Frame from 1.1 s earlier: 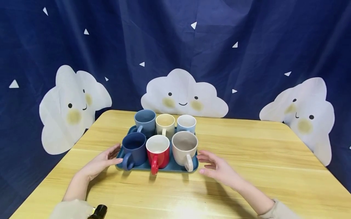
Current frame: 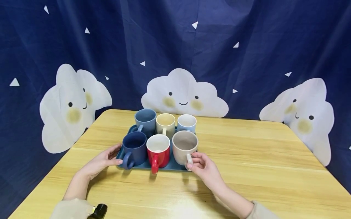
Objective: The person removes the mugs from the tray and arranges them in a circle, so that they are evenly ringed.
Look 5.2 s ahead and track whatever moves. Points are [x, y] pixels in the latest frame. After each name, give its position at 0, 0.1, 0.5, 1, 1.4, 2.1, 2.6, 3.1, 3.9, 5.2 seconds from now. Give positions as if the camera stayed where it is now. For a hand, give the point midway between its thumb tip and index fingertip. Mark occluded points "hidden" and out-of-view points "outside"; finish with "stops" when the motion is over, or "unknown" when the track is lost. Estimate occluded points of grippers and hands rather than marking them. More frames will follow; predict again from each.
taupe mug: [185, 149] [185, 149] [185, 149] [185, 149] [185, 148] [201, 139] [237, 130] [243, 129] stops
right hand: [188, 161] [188, 161] [190, 161] [190, 160] [189, 160] [211, 149] [244, 136] [247, 136] [248, 135] [211, 132]

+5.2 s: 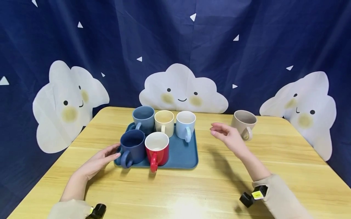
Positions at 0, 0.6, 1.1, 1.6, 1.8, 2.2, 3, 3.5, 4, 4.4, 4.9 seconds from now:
red mug: [157, 150] [157, 150] [157, 150] [157, 150] [157, 149] [157, 150] [171, 148] [196, 139] [218, 132] [223, 132] [223, 132]
right hand: [211, 129] [179, 138] [161, 144] [157, 143] [157, 143] [156, 143] [172, 142] [200, 131] [221, 127] [226, 128] [225, 128]

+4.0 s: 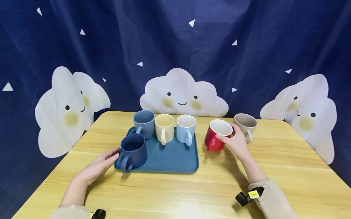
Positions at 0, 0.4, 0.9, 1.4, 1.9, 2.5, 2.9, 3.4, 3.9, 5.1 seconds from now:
red mug: [218, 135] [224, 135] stops
right hand: [221, 130] [227, 131] [225, 131] [229, 131] [234, 127] [179, 132] [156, 140] [139, 148] [133, 146] [138, 146]

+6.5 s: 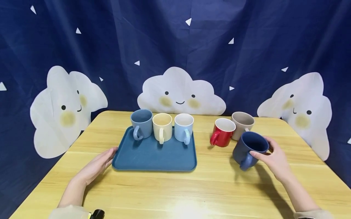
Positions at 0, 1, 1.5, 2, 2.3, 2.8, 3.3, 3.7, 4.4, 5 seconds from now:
navy blue mug: [250, 149] [263, 142] [262, 140] stops
right hand: [257, 145] [270, 138] [266, 136] [265, 134] [270, 130] [262, 119] [224, 119] [201, 126] [184, 136] [186, 138]

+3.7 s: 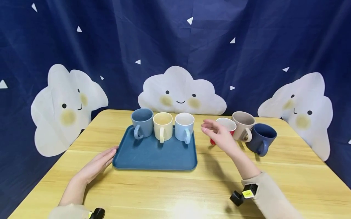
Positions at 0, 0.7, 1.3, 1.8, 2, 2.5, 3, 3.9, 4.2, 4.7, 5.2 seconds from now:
light blue mug with white interior: [184, 127] [184, 127] [185, 130] [190, 131] [195, 134] [220, 140] [231, 146] stops
right hand: [202, 125] [185, 136] [186, 137] [194, 141] [201, 144] [228, 155] [238, 161] [237, 162] [238, 162] [242, 159] [248, 147]

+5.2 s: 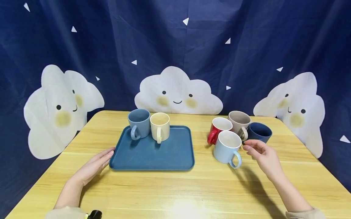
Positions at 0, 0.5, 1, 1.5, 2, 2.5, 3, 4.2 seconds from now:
pale yellow mug: [160, 127] [160, 127] [160, 127] [160, 127] [160, 127] [161, 131] [165, 135] [225, 118]
right hand: [244, 146] [223, 136] [189, 131] [164, 132] [155, 136] [161, 138] [168, 142] [236, 133]

